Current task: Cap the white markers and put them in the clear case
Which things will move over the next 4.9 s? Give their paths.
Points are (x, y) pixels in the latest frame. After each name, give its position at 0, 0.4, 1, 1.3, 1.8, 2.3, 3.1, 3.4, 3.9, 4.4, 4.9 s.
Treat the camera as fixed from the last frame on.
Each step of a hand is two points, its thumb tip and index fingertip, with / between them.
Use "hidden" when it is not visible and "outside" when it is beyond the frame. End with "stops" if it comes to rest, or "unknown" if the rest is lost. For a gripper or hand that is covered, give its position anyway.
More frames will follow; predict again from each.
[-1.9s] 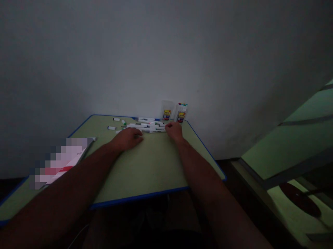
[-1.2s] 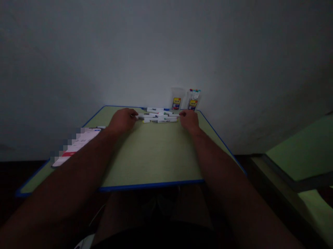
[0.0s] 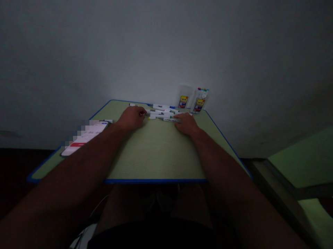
white marker with yellow end: (171, 120) (171, 120) (172, 115) (172, 115) (173, 115) (173, 115) (174, 112) (179, 117) (178, 119) (175, 118) (172, 117)
left hand: (144, 116)/(146, 113) (146, 119)/(149, 115) (150, 122)/(150, 115) (150, 123)/(151, 116) (150, 123)/(151, 118) (151, 124)/(150, 122) (151, 119)/(152, 117) (151, 119)/(152, 117) (152, 119)/(152, 117) (152, 119)/(151, 116) (151, 117)/(151, 115)

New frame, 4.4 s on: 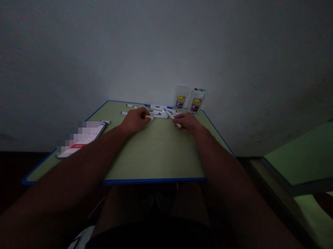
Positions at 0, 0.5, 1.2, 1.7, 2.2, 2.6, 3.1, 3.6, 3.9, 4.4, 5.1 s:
white marker with yellow end: (173, 118) (170, 118) (168, 120) (166, 121) (165, 121) (167, 121) (165, 120) (164, 118) (161, 117) (162, 116) (165, 116)
white marker cap with yellow end: (149, 117) (149, 115) (149, 116) (152, 118) (153, 119) (156, 118) (153, 118) (149, 118) stops
left hand: (149, 119)/(149, 117) (149, 118)/(149, 115) (149, 119)/(149, 115) (152, 121)/(151, 118) (153, 121)/(152, 119) (158, 121)/(156, 117) (156, 121)/(155, 118) (151, 121)/(153, 119) (150, 121)/(151, 119) stops
right hand: (172, 121)/(173, 120) (172, 121)/(172, 119) (171, 123)/(171, 121) (170, 124)/(170, 122) (170, 124)/(169, 123) (171, 125)/(169, 122) (169, 123)/(168, 121) (166, 122)/(166, 116) (165, 123)/(163, 116) (170, 117)/(170, 113) (175, 116)/(174, 115)

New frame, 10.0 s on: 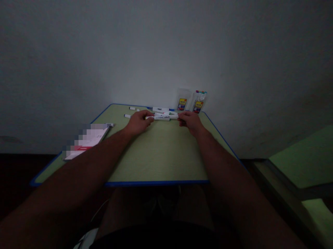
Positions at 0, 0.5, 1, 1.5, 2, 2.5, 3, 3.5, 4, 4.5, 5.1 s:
white marker with yellow end: (167, 117) (167, 116) (166, 117) (164, 116) (166, 119) (167, 125) (168, 127) (168, 122) (168, 121) (169, 121) (171, 124)
white marker cap with yellow end: (150, 118) (150, 117) hidden hidden hidden hidden hidden (153, 123) (152, 120) (153, 117) (158, 119)
left hand: (153, 119)/(154, 118) (153, 117)/(153, 119) (153, 116)/(154, 117) (150, 113)/(149, 119) (151, 117)/(151, 120) (155, 123)/(155, 123) (155, 128)/(155, 128) (155, 125)/(155, 122) (155, 124)/(155, 119) (157, 123)/(157, 116) (163, 124)/(162, 118)
right hand: (178, 115)/(179, 116) (177, 114)/(179, 118) (177, 113)/(178, 118) (177, 113)/(176, 120) (181, 119)/(182, 121) (177, 127)/(179, 128) (177, 129)/(178, 130) (178, 122)/(178, 122) (178, 121)/(177, 120) (178, 126)/(176, 123) (177, 128)/(175, 126)

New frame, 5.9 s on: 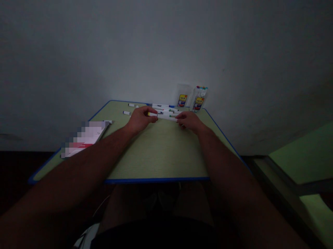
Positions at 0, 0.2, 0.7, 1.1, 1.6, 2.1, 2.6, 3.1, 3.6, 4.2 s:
white marker cap with yellow end: (152, 114) (152, 115) (152, 118) (152, 119) (153, 118) (152, 116) (154, 118) (157, 120) stops
right hand: (177, 122)/(176, 120) (177, 121)/(176, 120) (176, 114)/(176, 113) (170, 117)/(170, 111) (171, 121)/(170, 117) (174, 119)/(173, 116) (170, 116)/(175, 115) (168, 118)/(173, 116) (173, 113)/(175, 114) (173, 113)/(175, 114)

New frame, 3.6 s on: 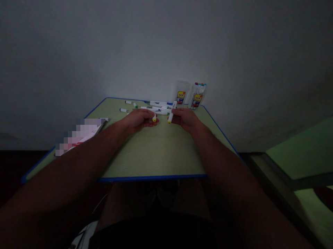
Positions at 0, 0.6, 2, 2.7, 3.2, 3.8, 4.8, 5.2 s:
white marker with yellow end: (172, 113) (172, 114) (173, 117) (174, 114) (173, 113) (170, 115) (167, 118) (166, 119)
left hand: (155, 116)/(156, 116) (156, 116)/(156, 116) (156, 115)/(155, 118) (151, 113)/(149, 114) (150, 114)/(148, 115) (152, 115)/(150, 116) (156, 118)/(154, 120) (156, 118)/(157, 118)
right hand: (171, 111)/(173, 111) (170, 111)/(172, 112) (168, 112)/(172, 116) (172, 113)/(175, 115) (176, 113)/(178, 114) (175, 115)/(176, 116) (171, 117)/(173, 118) (170, 117)/(172, 119)

